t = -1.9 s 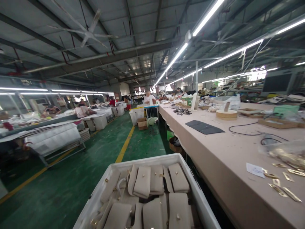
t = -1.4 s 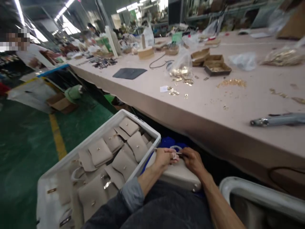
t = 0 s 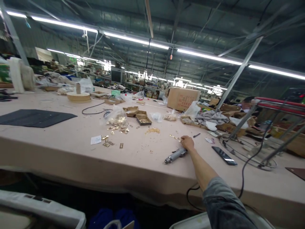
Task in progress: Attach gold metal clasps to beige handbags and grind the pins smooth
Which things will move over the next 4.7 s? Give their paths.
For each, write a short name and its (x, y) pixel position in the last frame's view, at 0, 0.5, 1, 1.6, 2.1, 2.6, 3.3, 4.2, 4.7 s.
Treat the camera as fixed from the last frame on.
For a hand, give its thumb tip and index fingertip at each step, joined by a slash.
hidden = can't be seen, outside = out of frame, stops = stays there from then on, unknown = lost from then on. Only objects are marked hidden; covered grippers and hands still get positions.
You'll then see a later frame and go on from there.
gold slotted clasp plate: (180, 139) (163, 153) outside outside outside outside outside outside outside
right hand: (182, 141)/(181, 139) (166, 152)/(167, 152) outside outside outside outside outside outside outside

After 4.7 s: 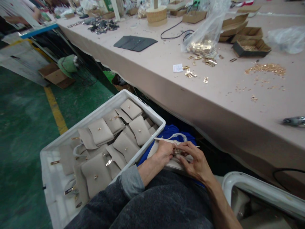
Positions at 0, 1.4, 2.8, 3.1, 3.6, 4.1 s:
beige handbag: (173, 160) (179, 162) stops
gold slotted clasp plate: (177, 152) (183, 142) (185, 146) (185, 147) (183, 144) (183, 144)
left hand: (177, 146)/(176, 145) (183, 141)/(186, 146) (184, 149)/(189, 148) (183, 148)/(187, 147) (181, 148)/(184, 147) (183, 148)/(184, 146)
right hand: (179, 153)/(176, 148) (184, 140)/(181, 138) (188, 141)/(186, 142) (187, 141)/(185, 142) (180, 146)/(180, 140) (183, 143)/(181, 141)

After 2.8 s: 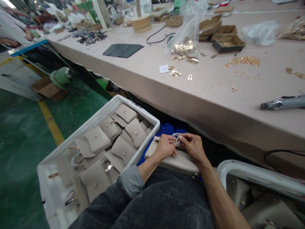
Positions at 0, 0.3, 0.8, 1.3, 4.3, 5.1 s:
beige handbag: (174, 160) (174, 160) (173, 160) (173, 159) (158, 140) (173, 155)
gold slotted clasp plate: (178, 142) (178, 142) (176, 140) (176, 140) (170, 135) (174, 136)
gold clasp backing plate: hidden hidden hidden hidden (172, 73) (176, 133)
left hand: (177, 145)/(181, 143) (176, 144)/(180, 142) (175, 144)/(177, 143) (177, 144)/(178, 142) (170, 139)/(168, 135) (174, 135)/(178, 136)
right hand: (179, 136)/(178, 138) (178, 137)/(178, 138) (173, 142)/(173, 137) (175, 139)/(174, 138) (173, 73)/(175, 75) (177, 130)/(176, 131)

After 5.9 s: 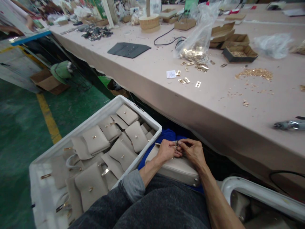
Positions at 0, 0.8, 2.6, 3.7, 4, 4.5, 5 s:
gray corded electric screwdriver: (293, 125) (293, 125) hidden (299, 96) (294, 96) stops
beige handbag: (174, 168) (173, 167) (183, 159) (185, 157) stops

